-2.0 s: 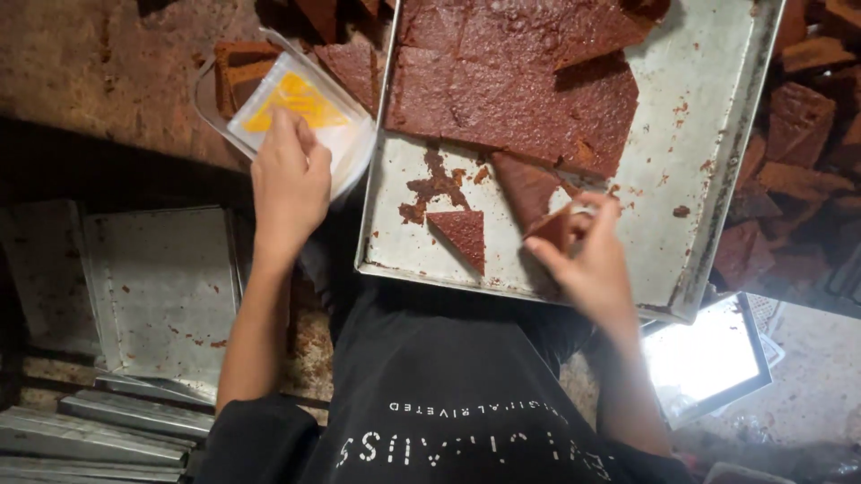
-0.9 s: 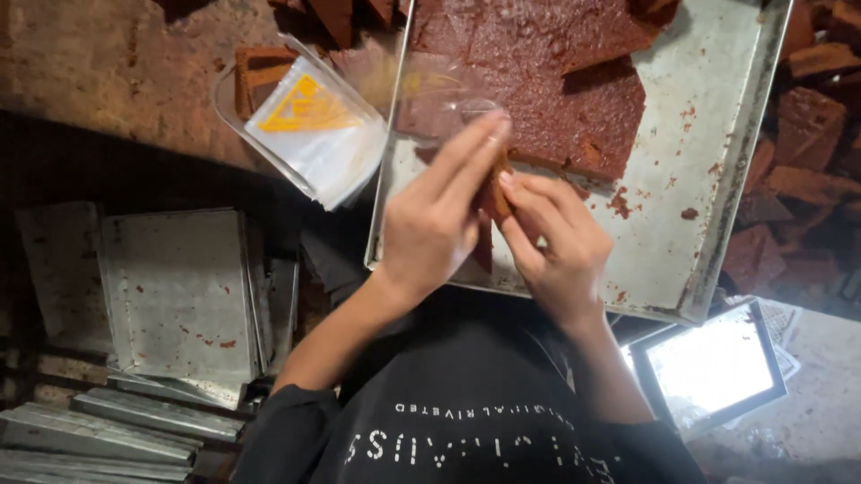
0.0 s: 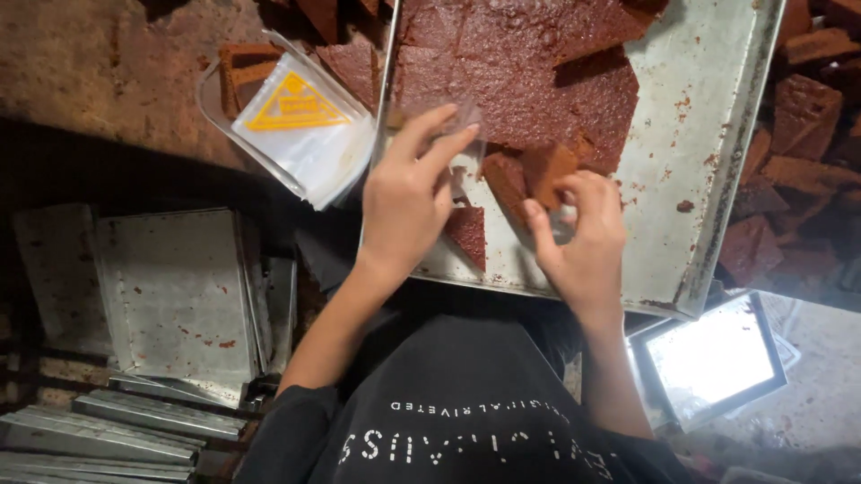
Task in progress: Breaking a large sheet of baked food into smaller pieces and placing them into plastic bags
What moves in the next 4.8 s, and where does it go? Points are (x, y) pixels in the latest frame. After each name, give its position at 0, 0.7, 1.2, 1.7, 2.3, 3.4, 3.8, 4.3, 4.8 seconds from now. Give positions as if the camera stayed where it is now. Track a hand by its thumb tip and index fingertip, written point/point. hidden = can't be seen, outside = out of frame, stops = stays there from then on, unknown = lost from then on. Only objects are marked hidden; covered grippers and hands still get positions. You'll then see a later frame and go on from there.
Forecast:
triangular brown cake slice: (552, 172) (503, 191) (466, 207) hidden hidden hidden hidden hidden hidden
triangular brown cake slice: (504, 186) (504, 186) (504, 186) (505, 189) (531, 176) (492, 195) hidden hidden hidden
triangular brown cake slice: (596, 35) (596, 35) (596, 35) (596, 35) (596, 35) (596, 35) (587, 48) (557, 80) (554, 134)
clear plastic bag with yellow label: (441, 141) (458, 140) (470, 218) hidden hidden hidden hidden hidden hidden
clear plastic bag with yellow label: (303, 124) (303, 124) (303, 124) (296, 119) (297, 118) (496, 213) hidden hidden hidden
left hand: (438, 169)/(472, 125) (483, 182)/(517, 136) (520, 281)/(566, 256) (360, 139)/(335, 154) (318, 150)/(322, 139) (457, 257)/(486, 225) (356, 148)/(344, 136) (328, 147)/(319, 146) (358, 138)/(317, 158)
right hand: (539, 200)/(558, 185) (505, 229)/(515, 190) (514, 217)/(499, 183) (502, 200)/(523, 150) (497, 202)/(541, 168) (546, 192)/(513, 167) (612, 6)/outside (553, 112)/(576, 57) (538, 148)/(579, 107)

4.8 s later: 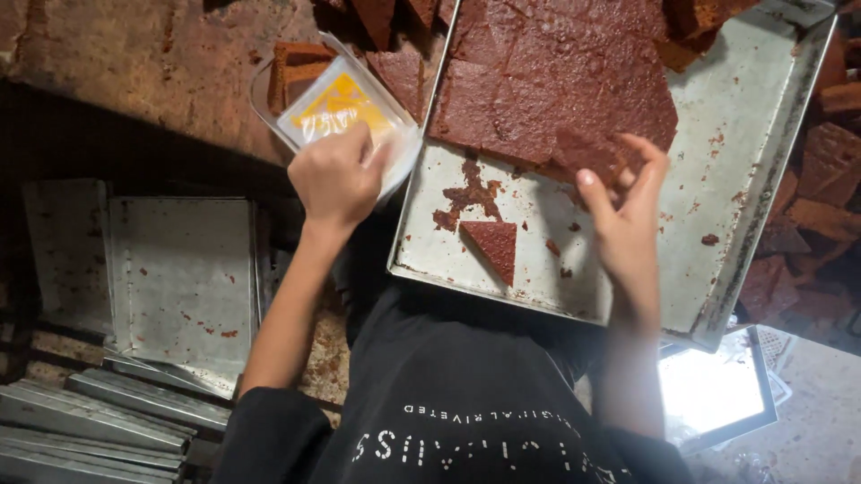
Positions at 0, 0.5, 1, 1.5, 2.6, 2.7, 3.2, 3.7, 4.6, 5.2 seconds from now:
triangular brown cake slice: (596, 161) (448, 177) (507, 156) hidden hidden hidden hidden hidden hidden hidden
triangular brown cake slice: hidden hidden hidden hidden (583, 184) (581, 181) (584, 181) (596, 171) (443, 158) (538, 158)
clear plastic bag with yellow label: (343, 118) (343, 118) (523, 177) hidden hidden hidden hidden hidden hidden hidden
clear plastic bag with yellow label: hidden hidden (350, 129) (350, 126) (340, 124) (338, 124) (343, 118) (342, 120) (328, 114) (536, 167)
left hand: (402, 147)/(359, 163) (382, 170)/(406, 126) (526, 257)/(567, 241) (402, 164)/(388, 169) (383, 165)/(368, 157) (396, 165)/(366, 176) (376, 129)/(360, 142) (403, 142)/(390, 140) (394, 177)/(412, 117) (521, 257)/(559, 213)
right hand: (581, 174)/(624, 138) (461, 206)/(496, 163) (532, 175)/(545, 135) (733, 10)/(732, 4) (582, 186)/(607, 158) (580, 183)/(605, 156) (581, 182)/(612, 160) (601, 171)/(623, 159) (444, 203)/(476, 161) (562, 132)/(566, 84)

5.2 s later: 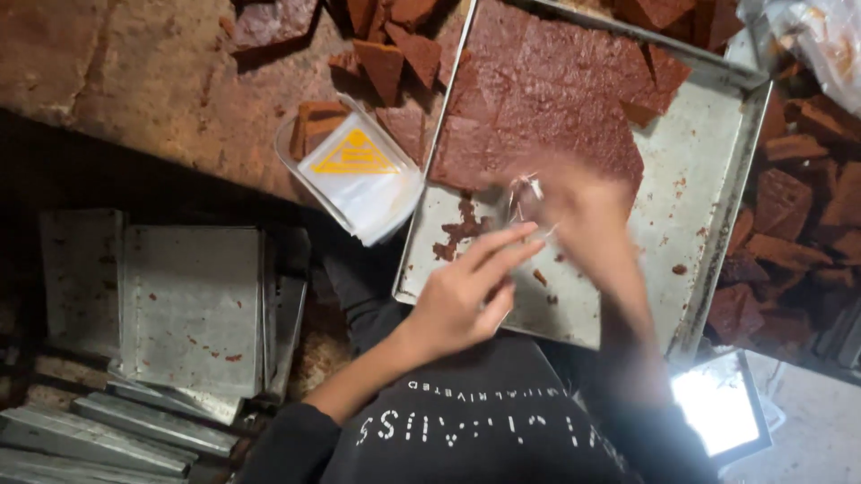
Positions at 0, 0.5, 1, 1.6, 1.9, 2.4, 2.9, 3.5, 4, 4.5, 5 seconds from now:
large brown cake sheet: (549, 108) (549, 108) (549, 108) (553, 129) (562, 138) (592, 147) stops
triangular brown cake slice: hidden hidden hidden hidden hidden (438, 184) (448, 191) (442, 213) (452, 268) (385, 283) (534, 202)
long triangular cake slice: hidden hidden hidden hidden (469, 57) (574, 156) (673, 118) stops
left hand: (513, 282)/(544, 245) (478, 263)/(472, 245) (475, 260)/(473, 252) (469, 261)/(470, 255) (468, 260)/(469, 254) (462, 245)/(452, 203) (449, 234)/(451, 198) (417, 186)/(396, 168) (403, 190)/(389, 194) (404, 176)/(369, 192) (374, 184)/(371, 179)
right hand: (547, 178)/(550, 139) (475, 40)/outside (477, 15)/(495, 15) (461, 78)/(483, 98) (471, 107)/(472, 97) (576, 224)/(566, 172) (493, 221)/(500, 185) (461, 229)/(460, 186) (470, 260)/(475, 233) (397, 276)/(403, 261) (549, 214)/(567, 197)

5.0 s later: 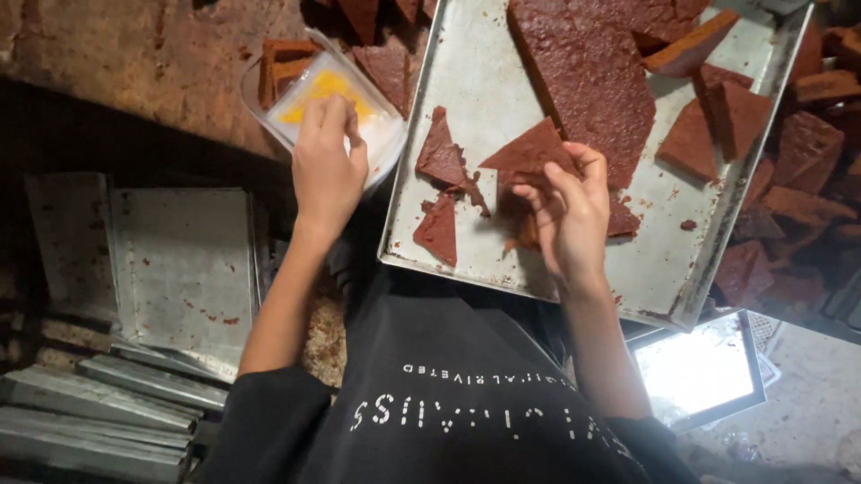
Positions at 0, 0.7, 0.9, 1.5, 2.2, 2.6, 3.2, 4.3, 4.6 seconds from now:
triangular brown cake slice: (530, 153) (448, 154) (486, 173) hidden hidden hidden hidden hidden hidden
triangular brown cake slice: (439, 230) (439, 230) (440, 225) (442, 219) (569, 189) (492, 158) (461, 122) hidden hidden
triangular brown cake slice: (514, 199) (514, 199) (514, 199) (514, 199) (514, 199) (514, 199) hidden (476, 167) (428, 182)
clear plastic bag with yellow label: (332, 114) (412, 110) (486, 198) hidden hidden hidden hidden hidden hidden
clear plastic bag with yellow label: hidden (331, 128) (331, 128) (332, 113) (331, 114) (327, 113) (470, 158) hidden hidden
clear plastic bag with yellow label: hidden hidden hidden hidden hidden hidden (333, 123) (333, 117) (397, 106)
left hand: (352, 138)/(347, 131) (429, 203)/(450, 149) (469, 230)/(497, 208) (399, 129)/(364, 142) (366, 128)/(360, 125) (369, 137)/(381, 132) (482, 224)/(511, 208) (352, 155)/(371, 134) (417, 173)/(438, 112)
right hand: (547, 166)/(567, 146) (449, 178)/(456, 158) (517, 153)/(522, 138) (411, 251)/(427, 228) (581, 188)/(622, 159) (500, 184)/(542, 144) (480, 156)/(511, 118) (466, 208)/(522, 161) (439, 204)/(435, 159)

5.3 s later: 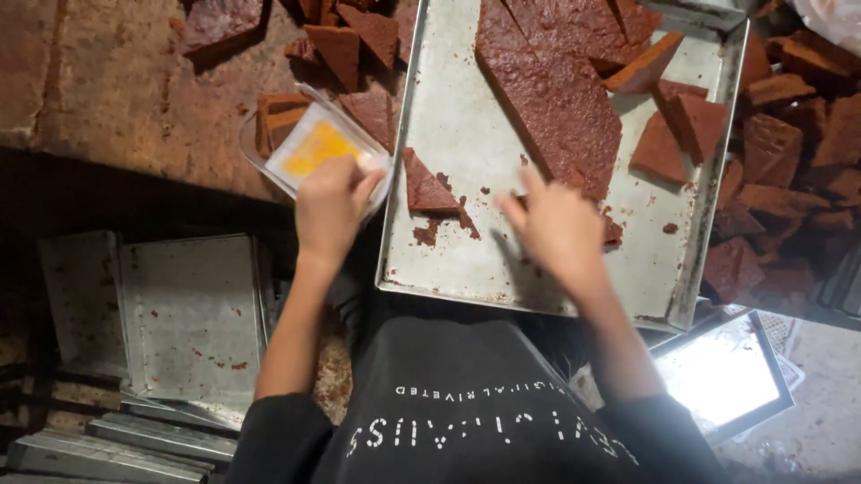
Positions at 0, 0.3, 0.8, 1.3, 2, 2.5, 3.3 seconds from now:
triangular brown cake slice: (599, 229) (568, 204) (473, 190) (452, 187) (546, 175) hidden hidden
long triangular cake slice: (646, 66) (646, 66) (646, 66) (646, 66) (646, 66) (623, 89) (586, 128)
clear plastic bag with yellow label: (327, 159) (327, 153) (323, 155) (411, 160) (542, 199) (667, 62) hidden
left hand: (381, 170)/(355, 185) (351, 169)/(339, 170) (343, 186)/(357, 165) (412, 198)/(438, 132) (534, 277)/(575, 259) (427, 210)/(441, 193) (333, 188)/(339, 174)
right hand: (504, 198)/(527, 178) (535, 217)/(564, 195) (483, 218)/(513, 174) (481, 219)/(479, 203) (560, 217)/(584, 178) (666, 164)/(709, 143) (584, 138)/(608, 113)

